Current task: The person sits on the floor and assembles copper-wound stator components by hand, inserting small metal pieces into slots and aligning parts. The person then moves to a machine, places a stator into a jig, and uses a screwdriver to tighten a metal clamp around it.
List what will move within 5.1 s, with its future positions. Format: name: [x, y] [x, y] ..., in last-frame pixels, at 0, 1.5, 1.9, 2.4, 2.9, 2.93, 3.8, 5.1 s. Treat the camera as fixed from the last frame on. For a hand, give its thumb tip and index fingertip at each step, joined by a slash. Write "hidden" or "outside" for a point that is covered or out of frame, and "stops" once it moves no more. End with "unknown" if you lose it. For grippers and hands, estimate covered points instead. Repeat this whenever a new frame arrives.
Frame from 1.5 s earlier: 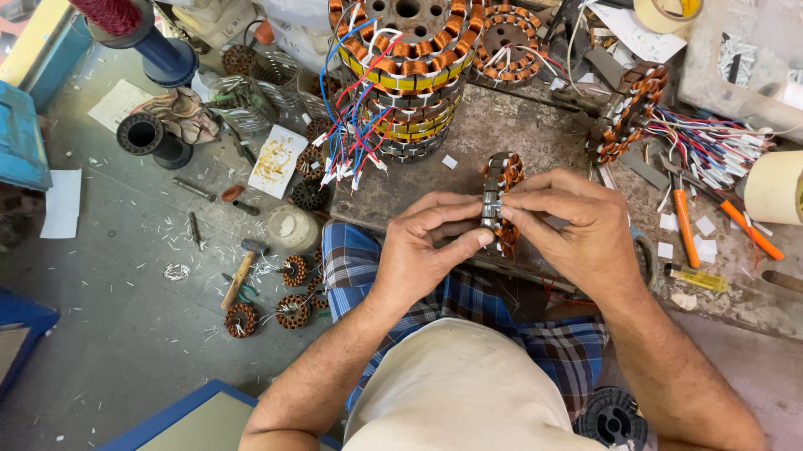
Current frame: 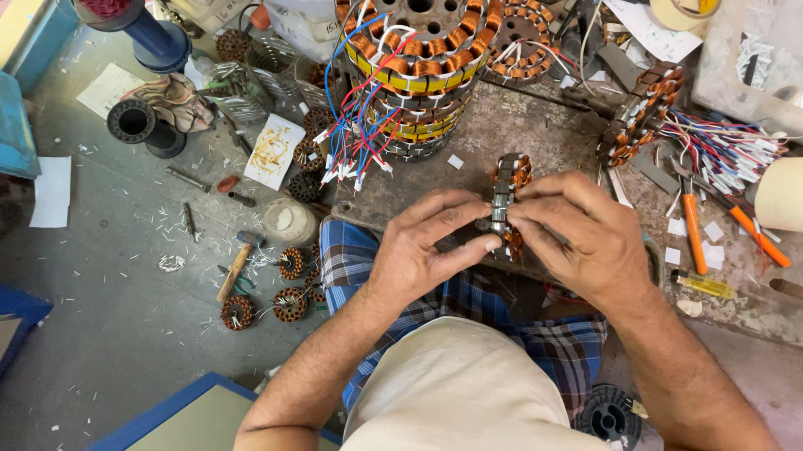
copper-wound stator with shaft: [508, 204] [519, 211] [521, 210] [516, 211] [550, 231] [556, 233] [580, 230] [553, 225]
left hand: [493, 250]/[488, 210] [512, 278]/[511, 182] [511, 277]/[507, 177] [506, 280]/[505, 174] [538, 292]/[554, 200] [544, 293]/[565, 206] [548, 272]/[547, 238] [528, 252]/[526, 230]
right hand: [517, 222]/[517, 208] [524, 233]/[536, 223] [575, 232]/[578, 230] [527, 236]/[536, 226] [568, 286]/[597, 254] [563, 291]/[598, 255] [605, 270]/[624, 245] [602, 245]/[610, 233]

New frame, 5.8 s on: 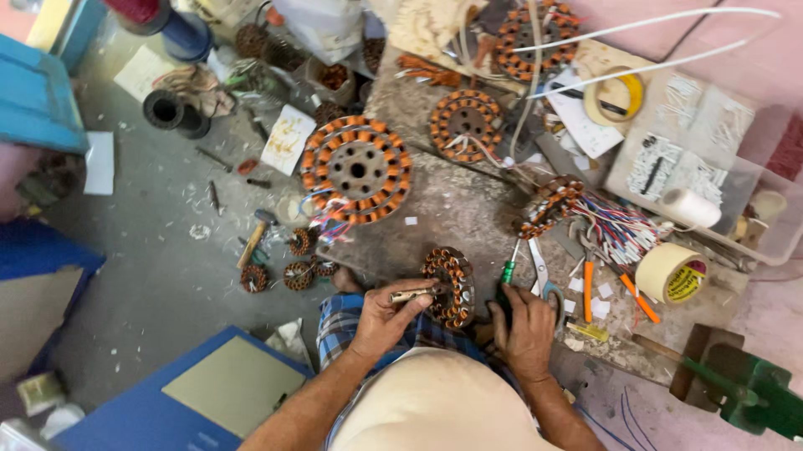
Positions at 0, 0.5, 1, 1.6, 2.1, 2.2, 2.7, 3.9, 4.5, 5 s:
copper-wound stator with shaft: [447, 288] [253, 402] outside outside outside outside outside outside outside outside
left hand: [425, 301]/[429, 286] [249, 426]/[245, 411] outside outside outside outside outside outside outside outside
right hand: [494, 304]/[506, 286] [328, 336]/[306, 330] [294, 300]/[286, 295] [299, 272]/[295, 262] [115, 241]/[127, 229] [66, 235]/[81, 223] outside outside outside outside

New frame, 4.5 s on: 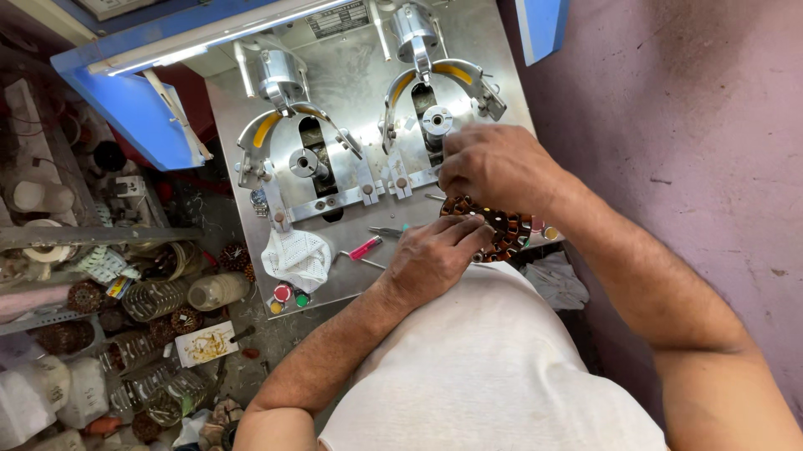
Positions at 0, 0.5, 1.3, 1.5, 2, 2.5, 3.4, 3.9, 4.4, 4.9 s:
copper-wound stator with shaft: [487, 228] [434, 196] [392, 199] [386, 212] [384, 215] [367, 221] [364, 231] [361, 226] [363, 232] [363, 225]
metal Allen key: [481, 194] [481, 194] [481, 194] [481, 194] [481, 194] [481, 194] [481, 194] [481, 194] [467, 193] [516, 181]
left hand: [479, 243]/[484, 230] [435, 227]/[440, 208] [400, 214]/[388, 209] [392, 225]/[380, 221] [385, 225]/[374, 220] [369, 233]/[361, 226] [372, 242]/[364, 234] [372, 240]/[363, 231] [372, 238]/[363, 232] [384, 239]/[356, 228]
right hand: [449, 190]/[451, 185] [427, 133]/[429, 136] [535, 206]/[525, 195] [552, 227]/[528, 212] [529, 231]/[543, 207] [543, 245]/[554, 233] [542, 232]/[556, 217] [499, 198]/[499, 191] [481, 199]/[489, 194] [512, 190]/[508, 181]

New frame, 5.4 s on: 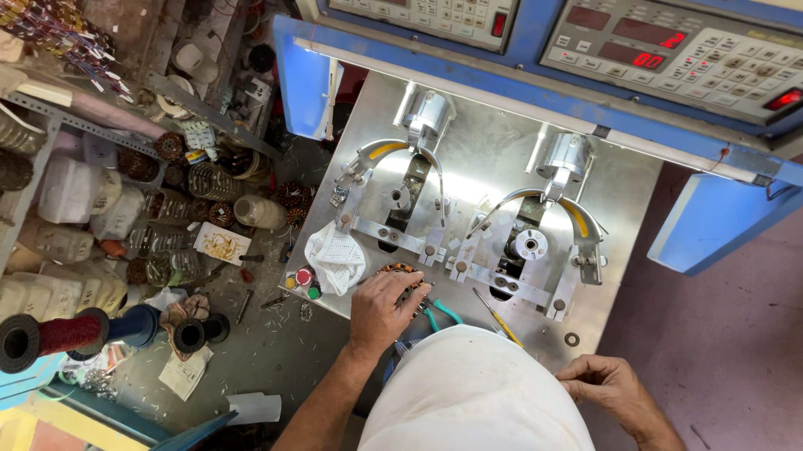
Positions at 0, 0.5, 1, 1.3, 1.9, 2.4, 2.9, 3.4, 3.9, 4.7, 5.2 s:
copper-wound stator with shaft: [399, 288] [423, 277] stops
metal Allen key: [572, 319] [589, 285] [602, 160] [593, 166] hidden hidden hidden hidden hidden hidden hidden
left hand: [427, 288]/[419, 276] [487, 273]/[483, 258] [582, 171]/[587, 161] [560, 142]/[556, 143] [579, 132]/[559, 128] [572, 134]/[555, 136] [577, 135]/[557, 135] [574, 136]/[558, 136] [552, 140]/[551, 144] stops
right hand: [564, 382]/[560, 371] [599, 292]/[592, 278] [613, 161]/[613, 153] [606, 153]/[599, 152] [585, 145]/[585, 157] [572, 144]/[561, 165] [590, 154]/[592, 147] [597, 146]/[603, 136] [575, 139]/[592, 133] [572, 134]/[593, 126] [571, 129]/[593, 124]

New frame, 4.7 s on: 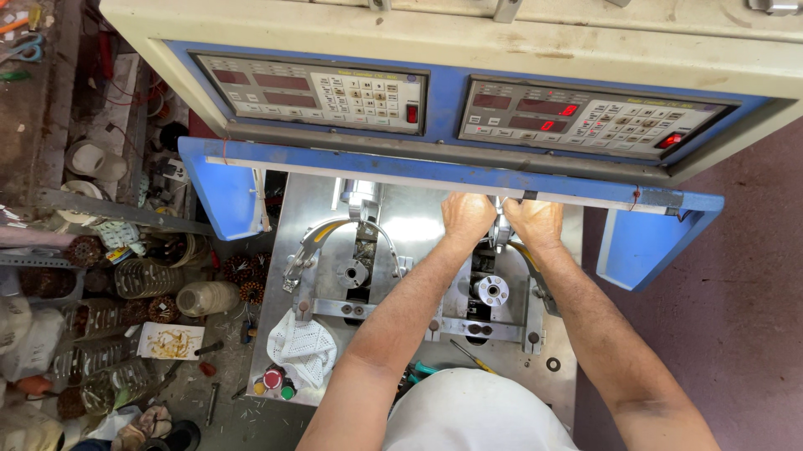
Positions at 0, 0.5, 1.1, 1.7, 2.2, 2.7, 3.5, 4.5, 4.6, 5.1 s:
left hand: [485, 192]/[485, 189] [484, 192]/[485, 188] [484, 193]/[484, 187] [485, 192]/[484, 185] [485, 192]/[484, 183] [483, 192]/[481, 185] [489, 192]/[490, 186] [470, 355]/[479, 345] [475, 338]/[485, 326] [512, 211]/[489, 197]
right hand: [501, 186]/[518, 174] [500, 183]/[517, 173] [501, 185]/[517, 177] [505, 188]/[519, 183] [504, 192]/[519, 185] [506, 193]/[517, 184] [508, 196]/[517, 201] [534, 382]/[536, 370] [527, 367]/[529, 356] [501, 262]/[491, 269]

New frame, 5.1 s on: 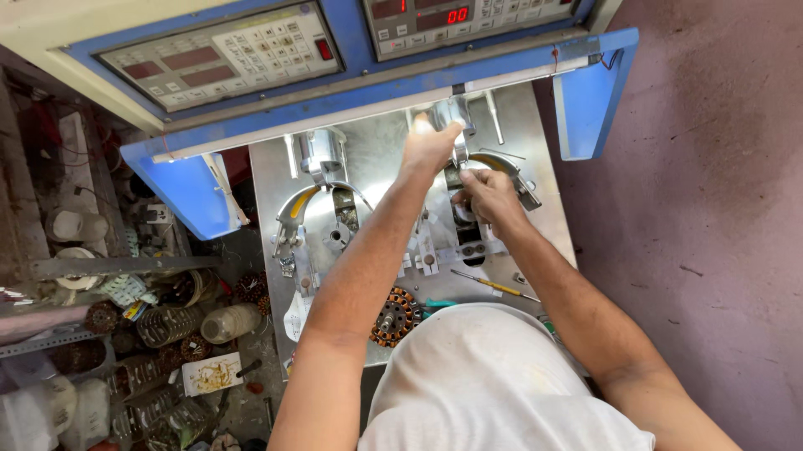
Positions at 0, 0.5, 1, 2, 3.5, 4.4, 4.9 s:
cylindrical metal clamp head: [452, 119] [459, 127] [458, 130] [488, 335] [506, 336] [511, 340] [518, 329]
left hand: [460, 122]/[438, 120] [475, 117]/[463, 124] [479, 127]/[468, 136] [465, 328]/[466, 333] [523, 346]/[496, 309] [526, 348]/[505, 312] [517, 333]/[514, 322]
right hand: [466, 174]/[461, 185] [463, 169]/[460, 181] [463, 188]/[464, 202] [487, 346]/[504, 331] [520, 337]/[512, 324] [531, 322]/[527, 316] [533, 331]/[533, 324]

